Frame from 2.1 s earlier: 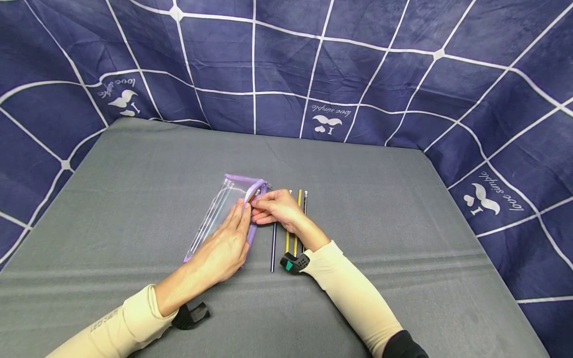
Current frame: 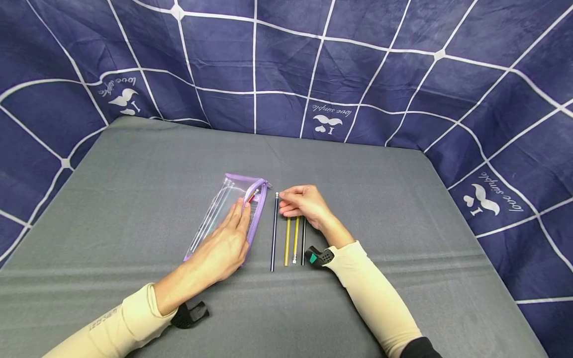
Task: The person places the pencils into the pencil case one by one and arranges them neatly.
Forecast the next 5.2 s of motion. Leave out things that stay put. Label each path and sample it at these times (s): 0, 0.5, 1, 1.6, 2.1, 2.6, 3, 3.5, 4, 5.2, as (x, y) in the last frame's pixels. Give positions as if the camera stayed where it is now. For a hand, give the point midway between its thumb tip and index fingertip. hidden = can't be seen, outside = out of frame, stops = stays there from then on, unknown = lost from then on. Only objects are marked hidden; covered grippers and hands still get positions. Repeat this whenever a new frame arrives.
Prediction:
black pencil: (304, 230) (304, 230) (304, 230) (304, 230) (304, 230) (306, 229) (306, 229) (306, 229) (307, 229) (311, 216)
right hand: (275, 197) (285, 196) (296, 192) (301, 200) (301, 205) (301, 207) (303, 206) (303, 207) (304, 206) (314, 193)

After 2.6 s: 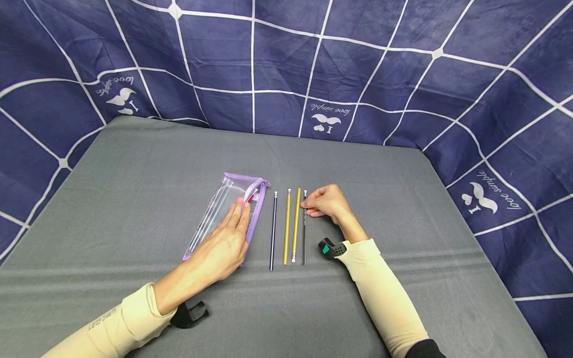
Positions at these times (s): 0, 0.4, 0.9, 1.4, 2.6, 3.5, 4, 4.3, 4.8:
black pencil: (304, 228) (305, 228) (304, 228) (306, 228) (309, 215) (296, 211) (287, 206) (281, 204) (268, 204)
right hand: (300, 206) (302, 205) (301, 206) (303, 205) (313, 192) (302, 189) (295, 184) (291, 184) (278, 186)

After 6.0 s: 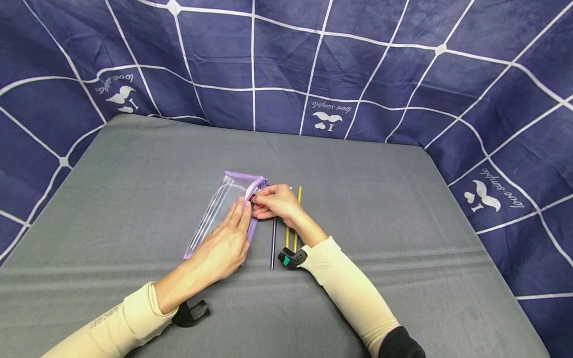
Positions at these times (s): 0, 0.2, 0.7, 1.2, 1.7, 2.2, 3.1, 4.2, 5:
yellow pencil: (296, 237) (296, 237) (296, 237) (296, 237) (296, 237) (296, 237) (296, 237) (296, 237) (299, 224)
right hand: (250, 201) (251, 199) (256, 196) (260, 194) (268, 193) (277, 192) (293, 195) (293, 204) (296, 203)

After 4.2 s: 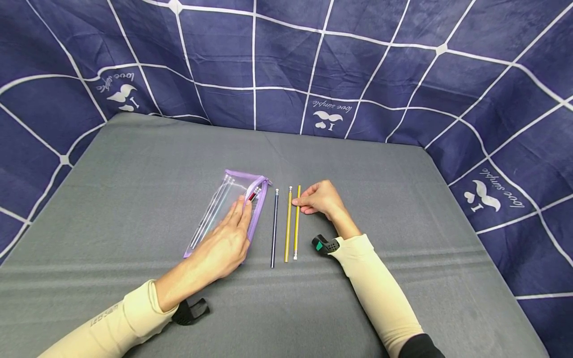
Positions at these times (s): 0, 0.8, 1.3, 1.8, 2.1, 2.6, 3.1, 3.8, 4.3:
yellow pencil: (297, 223) (300, 222) (302, 218) (301, 212) (299, 210) (293, 206) (285, 204) (268, 203) (258, 205)
right hand: (293, 203) (296, 202) (300, 197) (300, 192) (299, 190) (296, 187) (289, 186) (274, 186) (264, 191)

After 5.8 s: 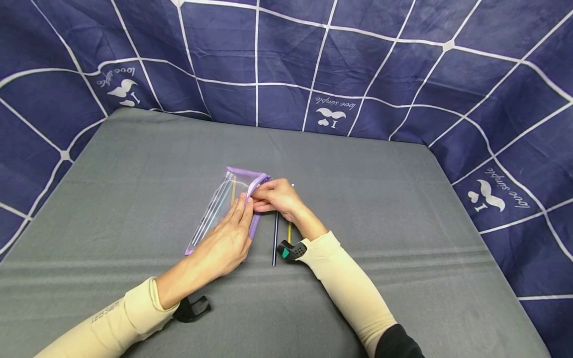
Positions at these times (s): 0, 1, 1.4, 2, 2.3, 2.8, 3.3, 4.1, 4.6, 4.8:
right hand: (246, 196) (257, 189) (262, 188) (270, 190) (275, 190) (285, 193) (283, 201) (286, 202) (288, 199) (289, 198)

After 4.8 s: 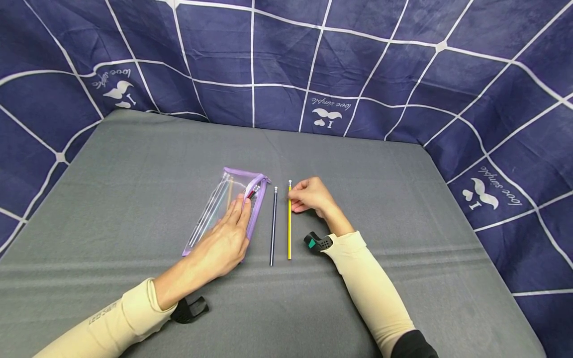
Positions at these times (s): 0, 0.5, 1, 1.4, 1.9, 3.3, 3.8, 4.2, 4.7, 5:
yellow pencil: (289, 220) (284, 214) (279, 211) (275, 209) (267, 207) (253, 200) (252, 196) (255, 190) hidden hidden
right hand: (286, 198) (283, 192) (282, 189) (280, 187) (277, 186) (252, 196) (248, 196) (245, 197) (249, 192) (258, 189)

